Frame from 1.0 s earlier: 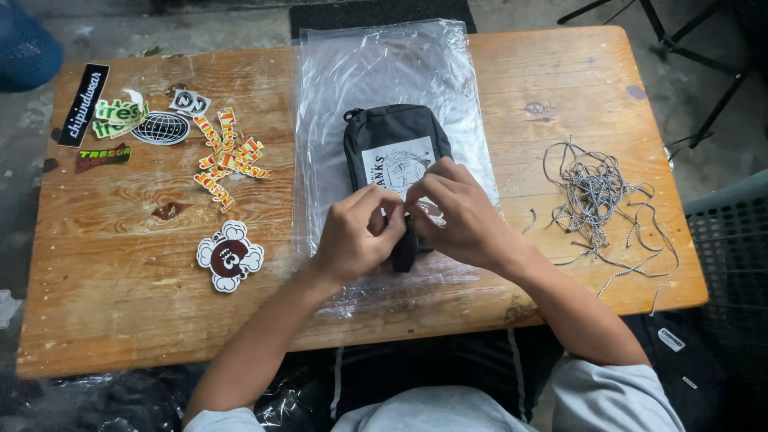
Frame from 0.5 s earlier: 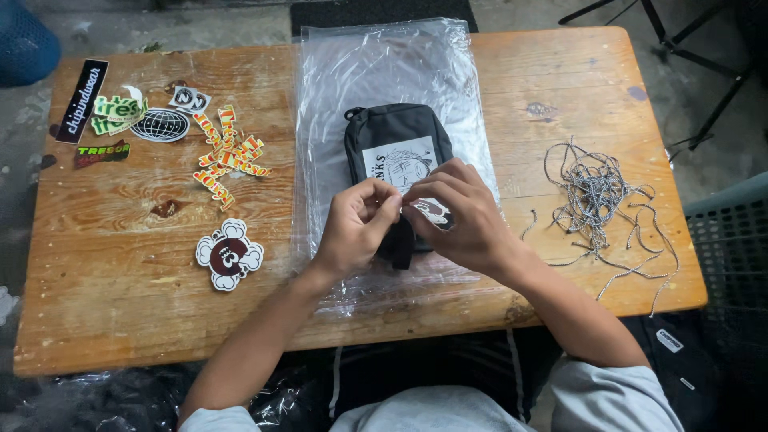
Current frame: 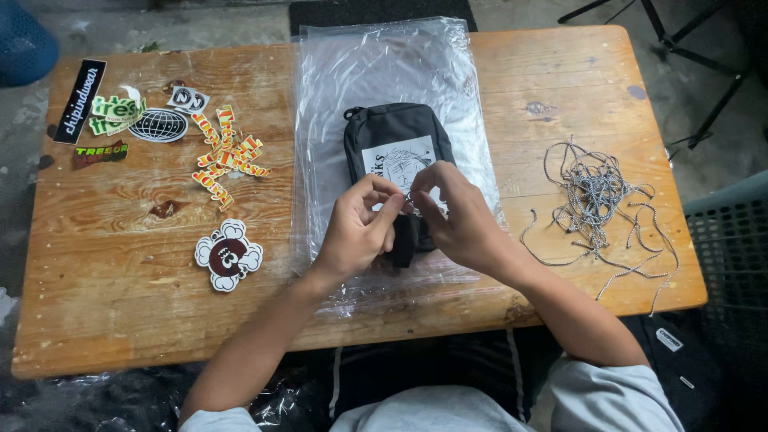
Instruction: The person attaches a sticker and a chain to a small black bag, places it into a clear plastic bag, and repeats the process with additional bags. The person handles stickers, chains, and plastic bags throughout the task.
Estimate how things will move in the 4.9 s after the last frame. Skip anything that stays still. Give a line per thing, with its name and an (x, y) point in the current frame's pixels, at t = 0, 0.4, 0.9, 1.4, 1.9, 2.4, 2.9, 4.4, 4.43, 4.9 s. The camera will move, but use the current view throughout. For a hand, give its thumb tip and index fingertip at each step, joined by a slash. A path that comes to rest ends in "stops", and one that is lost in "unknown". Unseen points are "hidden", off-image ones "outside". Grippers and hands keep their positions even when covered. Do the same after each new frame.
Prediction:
small black bag with white label: (400, 174) (400, 174) (400, 174) (400, 179) (400, 182) (393, 159) (471, 206) (529, 344) (525, 350) (472, 272)
skull and crossbones tag with chain: (422, 206) (413, 208) (418, 210) (420, 223) (405, 210) (406, 205) (485, 256) (586, 370) (579, 372) (490, 295)
clear plastic bag: (394, 161) (394, 161) (394, 161) (394, 161) (394, 161) (394, 161) (394, 161) (398, 177) (400, 178) (407, 189)
left hand: (399, 194)/(404, 196) (399, 197)/(402, 196) (399, 207)/(402, 208) (391, 247)/(389, 249) (370, 198)/(355, 180) (388, 181)/(351, 163) (466, 249)/(447, 220) (402, 244)/(394, 251) (405, 242)/(397, 250) (437, 252)/(435, 250)
right hand: (419, 196)/(416, 190) (418, 194)/(411, 197) (418, 206)/(419, 193) (420, 251)/(421, 201) (409, 191)/(421, 159) (449, 166)/(458, 152) (510, 272)/(507, 260) (638, 387)/(588, 352) (630, 387)/(582, 354) (525, 318)/(520, 327)

